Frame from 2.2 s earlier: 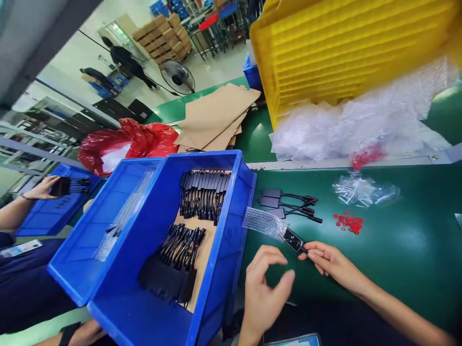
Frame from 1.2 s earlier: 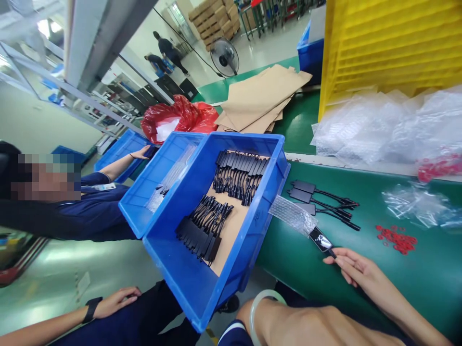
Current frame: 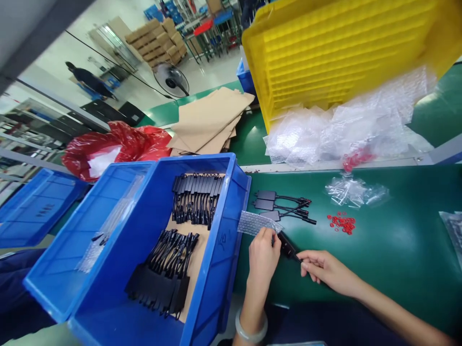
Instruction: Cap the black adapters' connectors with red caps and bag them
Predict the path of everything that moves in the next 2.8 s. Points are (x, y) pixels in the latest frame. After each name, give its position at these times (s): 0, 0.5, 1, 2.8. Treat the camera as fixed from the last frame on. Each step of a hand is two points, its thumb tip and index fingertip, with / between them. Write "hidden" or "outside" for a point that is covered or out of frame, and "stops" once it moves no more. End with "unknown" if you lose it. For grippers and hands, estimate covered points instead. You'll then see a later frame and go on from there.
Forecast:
black adapter with cable: (287, 245) (294, 246) (303, 234) (450, 232)
bubble wrap bag: (256, 224) (261, 226) (299, 230) (448, 227)
left hand: (273, 238)/(278, 241) (279, 241)/(285, 243) (315, 263)/(323, 266) unknown
right hand: (300, 266)/(295, 266) (306, 255)/(302, 255) (311, 253)/(307, 241) (451, 246)/(457, 233)

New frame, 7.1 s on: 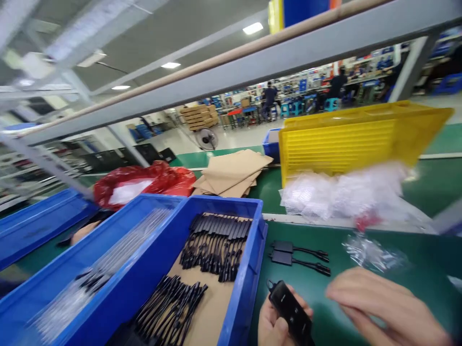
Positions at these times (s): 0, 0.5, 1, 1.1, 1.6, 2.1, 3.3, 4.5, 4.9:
black adapter with cable: (290, 310) (317, 304) (329, 305) (330, 302) (329, 298) (330, 299) (312, 287) (376, 244) (370, 245)
bubble wrap bag: hidden hidden hidden hidden hidden hidden hidden (305, 203) (296, 249)
clear protective film: hidden hidden hidden hidden hidden hidden (362, 286) (335, 288) (335, 288)
left hand: (283, 322)/(288, 293) (303, 307)/(302, 285) (318, 311)/(320, 291) (320, 311)/(321, 291) (323, 307)/(321, 287) (324, 308)/(319, 289) (312, 291)/(305, 275) (313, 210)/(306, 210) (297, 266)/(299, 263)

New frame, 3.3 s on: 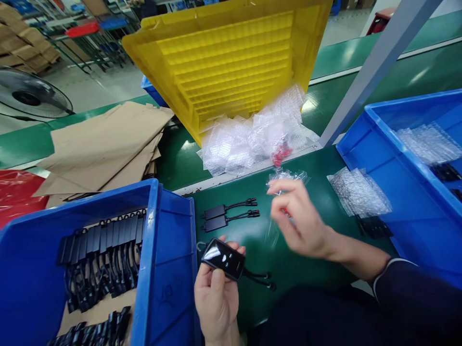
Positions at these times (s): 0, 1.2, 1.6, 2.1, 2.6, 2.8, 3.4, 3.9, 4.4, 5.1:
black adapter with cable: (223, 259) (281, 179) (279, 180) (271, 191) (306, 180) (315, 178) (279, 193) (257, 242) (257, 255) (258, 250)
bubble wrap bag: hidden (223, 159) (215, 218) (216, 248) (216, 248) (216, 248) (222, 259) (217, 284) (226, 268) (253, 249)
clear protective film: (274, 221) (260, 227) (260, 227) (260, 229) (277, 179) hidden hidden hidden hidden hidden
left hand: (219, 270)/(219, 247) (231, 164)/(225, 167) (215, 239)/(214, 236) (254, 239)/(253, 236) (273, 182)/(274, 184) (274, 178)/(277, 176) (229, 260)/(229, 256) (240, 246)/(240, 248) (242, 259)/(244, 265) (269, 270)/(276, 272)
right hand: (274, 210)/(270, 215) (295, 199)/(284, 208) (290, 201)/(280, 207) (286, 217)/(277, 221) (319, 209)/(307, 210) (328, 207)/(316, 208) (296, 222)/(286, 224) (282, 260)/(279, 273) (283, 266)/(284, 278) (277, 259)/(261, 239)

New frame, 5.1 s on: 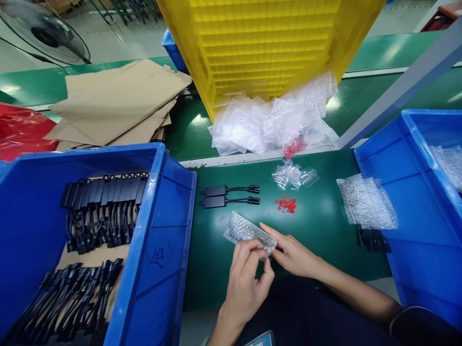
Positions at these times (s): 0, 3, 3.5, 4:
stack of bagged adapters: (367, 204) hidden (338, 240) (324, 221)

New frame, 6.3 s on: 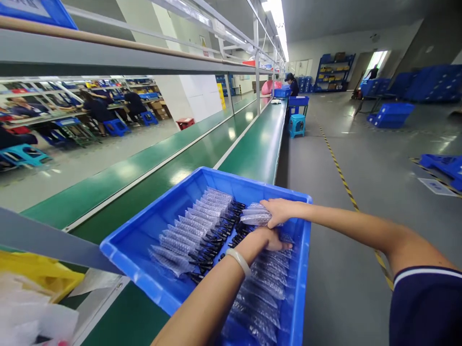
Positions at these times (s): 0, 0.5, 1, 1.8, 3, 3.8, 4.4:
stack of bagged adapters: (256, 214) (257, 217) (258, 211) (269, 210) (262, 194) (265, 180) (262, 182)
small bunch of bagged adapters: hidden hidden hidden hidden hidden (253, 207) (276, 224)
right hand: (270, 226)/(261, 209) (272, 229)/(262, 210) (269, 225)/(266, 208) (266, 219)/(266, 212) (275, 204)/(261, 177) (274, 190)/(268, 172) (274, 191)/(264, 175)

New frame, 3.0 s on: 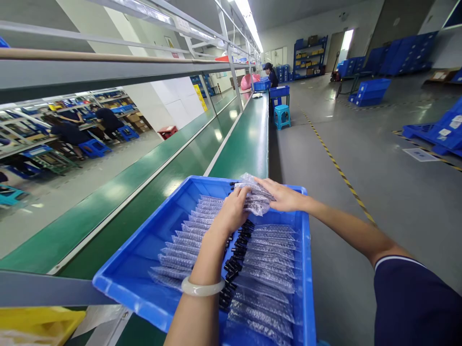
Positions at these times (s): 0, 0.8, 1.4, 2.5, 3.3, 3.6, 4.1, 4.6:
stack of bagged adapters: (256, 194) (256, 180) (254, 182) (266, 168) (260, 176) (257, 180) (256, 182) (255, 191)
small bunch of bagged adapters: hidden (249, 209) (275, 220) (264, 198) (281, 216) (277, 216) stops
left hand: (245, 210)/(253, 192) (239, 214)/(242, 211) (275, 227)/(274, 218) (255, 202)/(257, 205) (278, 215)/(280, 217) (283, 213)/(284, 216) (288, 217)/(282, 215) (284, 230)/(282, 215)
right hand: (271, 202)/(252, 178) (268, 189)/(258, 172) (267, 190)/(255, 175) (274, 179)/(269, 163) (271, 183)/(262, 171) (270, 186)/(259, 176) (268, 187)/(257, 179) (270, 194)/(257, 188)

